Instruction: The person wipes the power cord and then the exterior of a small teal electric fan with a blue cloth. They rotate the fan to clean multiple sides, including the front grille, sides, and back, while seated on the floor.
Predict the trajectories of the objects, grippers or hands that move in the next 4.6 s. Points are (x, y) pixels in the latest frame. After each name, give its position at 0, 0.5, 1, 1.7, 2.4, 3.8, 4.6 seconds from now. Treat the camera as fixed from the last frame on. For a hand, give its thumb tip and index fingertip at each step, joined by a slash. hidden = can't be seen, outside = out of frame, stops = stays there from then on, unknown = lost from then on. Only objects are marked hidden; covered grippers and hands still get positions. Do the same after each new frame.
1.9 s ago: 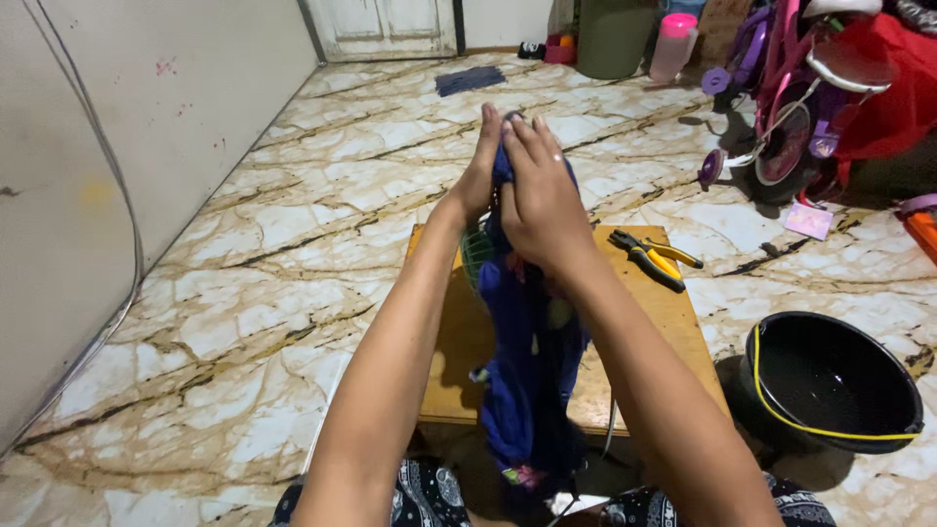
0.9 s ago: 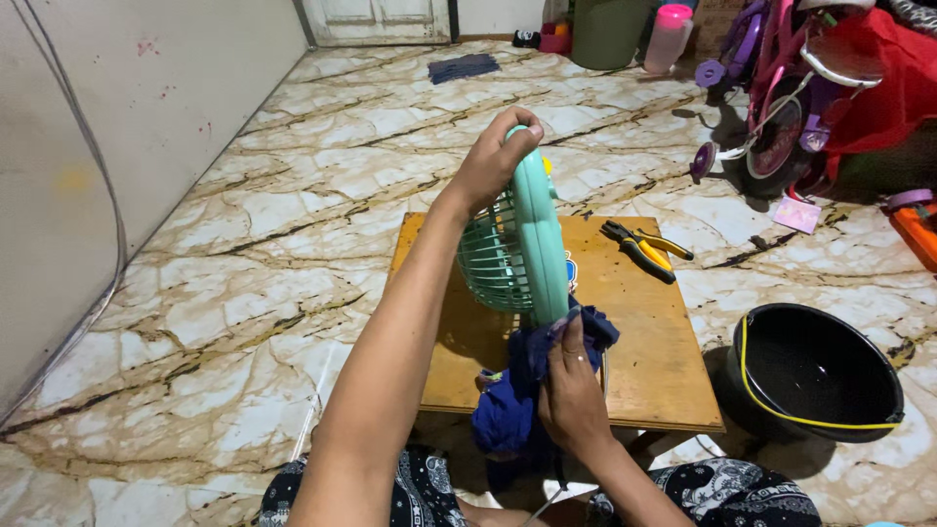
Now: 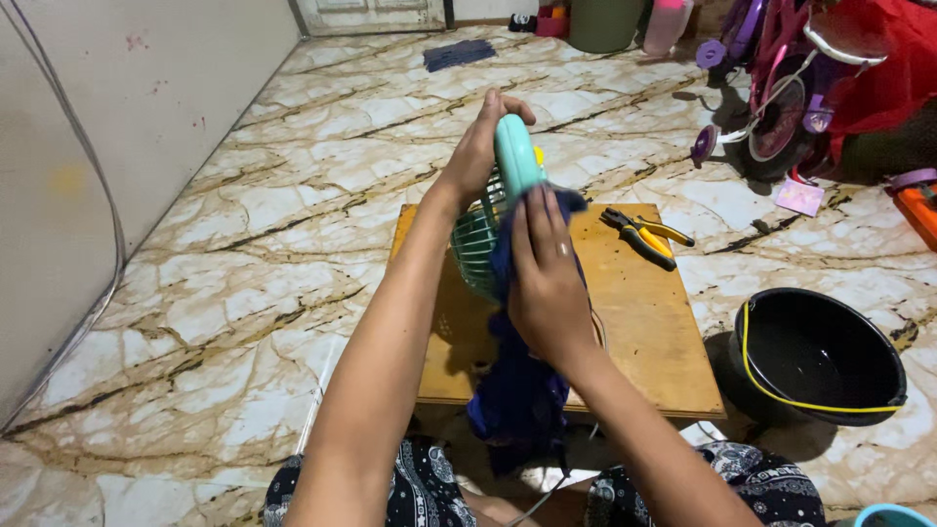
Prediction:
teal penguin-shaped electric fan: (502, 208) (518, 221) (495, 206) (515, 210) (519, 218) (517, 227) (532, 235)
dark blue cloth: (520, 340) (525, 367) (520, 348) (515, 359) (517, 382) (537, 375) (542, 267)
left hand: (490, 93)/(528, 120) (515, 110)/(529, 122) (504, 96)/(532, 116) (530, 113)/(536, 127) (533, 128)/(530, 113) (527, 138)/(525, 135) (498, 104)/(509, 135)
right hand: (529, 265)/(522, 206) (547, 370)/(553, 321) (524, 230)/(527, 163) (537, 292)/(553, 227) (559, 308)/(572, 251) (609, 339)/(600, 329) (488, 203)/(497, 151)

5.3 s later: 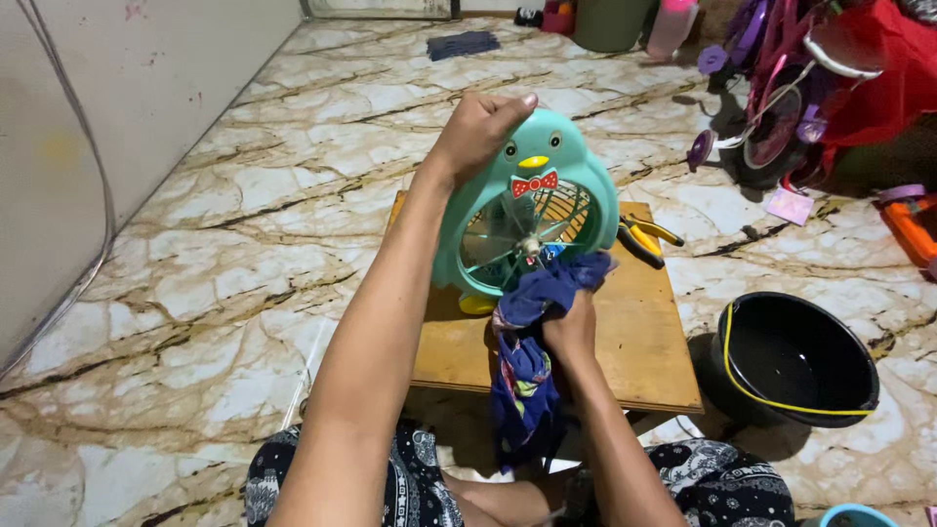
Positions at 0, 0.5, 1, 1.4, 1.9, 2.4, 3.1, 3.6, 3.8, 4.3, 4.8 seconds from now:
teal penguin-shaped electric fan: (527, 212) (531, 208) (529, 211) (503, 212) (528, 198) (529, 209) (519, 221) (534, 212) (541, 215) (540, 215) (538, 202)
dark blue cloth: (530, 337) (477, 343) (569, 301) (570, 255) (532, 301) (567, 319) (576, 251) (583, 316) (580, 333) (582, 336) (565, 265)
left hand: (532, 102)/(537, 132) (533, 99)/(538, 132) (527, 106)/(535, 130) (514, 95)/(537, 121) (533, 104)/(538, 134) (541, 112)/(537, 140) (532, 106)/(535, 133) (539, 100)/(550, 133) (536, 114)/(526, 128) (489, 220)/(451, 180) (468, 215)/(448, 169)
right hand: (543, 294)/(538, 284) (486, 332)/(496, 339) (616, 252)/(605, 233) (478, 208)/(504, 162) (464, 322)/(452, 294) (532, 342)/(540, 319) (505, 197)/(518, 133) (574, 240)/(600, 206) (586, 276)/(591, 258) (613, 284)/(602, 285) (475, 226)/(484, 211)

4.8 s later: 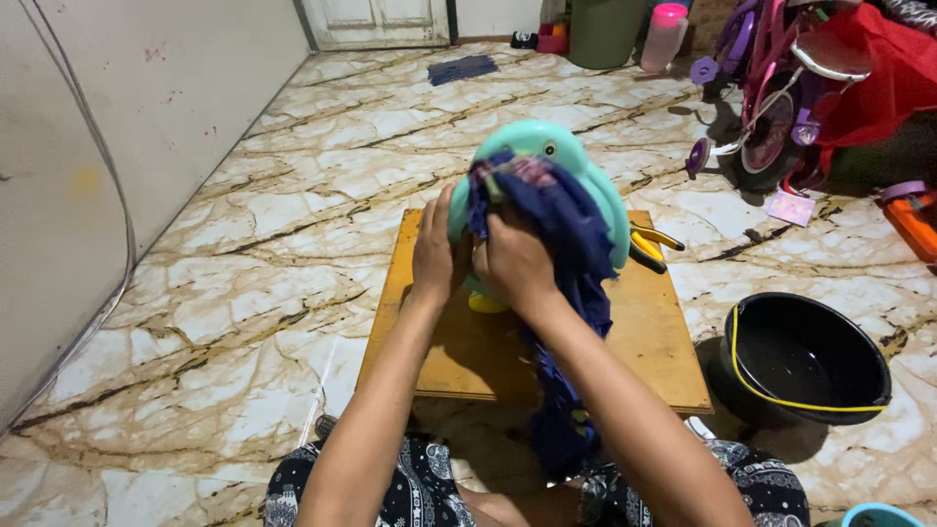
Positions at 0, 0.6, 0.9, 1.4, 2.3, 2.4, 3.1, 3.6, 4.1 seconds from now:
dark blue cloth: (567, 271) (556, 316) (563, 320) (571, 331) (462, 385) stops
left hand: (472, 227)/(451, 183) (475, 265)/(460, 183) (479, 271)/(456, 185) (576, 395)/(543, 303) (464, 306)/(441, 252) (475, 279)/(453, 229) (538, 163)/(532, 124) (531, 168)/(526, 126) (523, 193)/(513, 151)
right hand: (479, 236)/(487, 222) (488, 319)/(480, 281) (509, 345)/(504, 315) (594, 282)/(572, 262) (567, 267)/(565, 260) (577, 238)/(578, 229) (572, 144)/(571, 129) stops

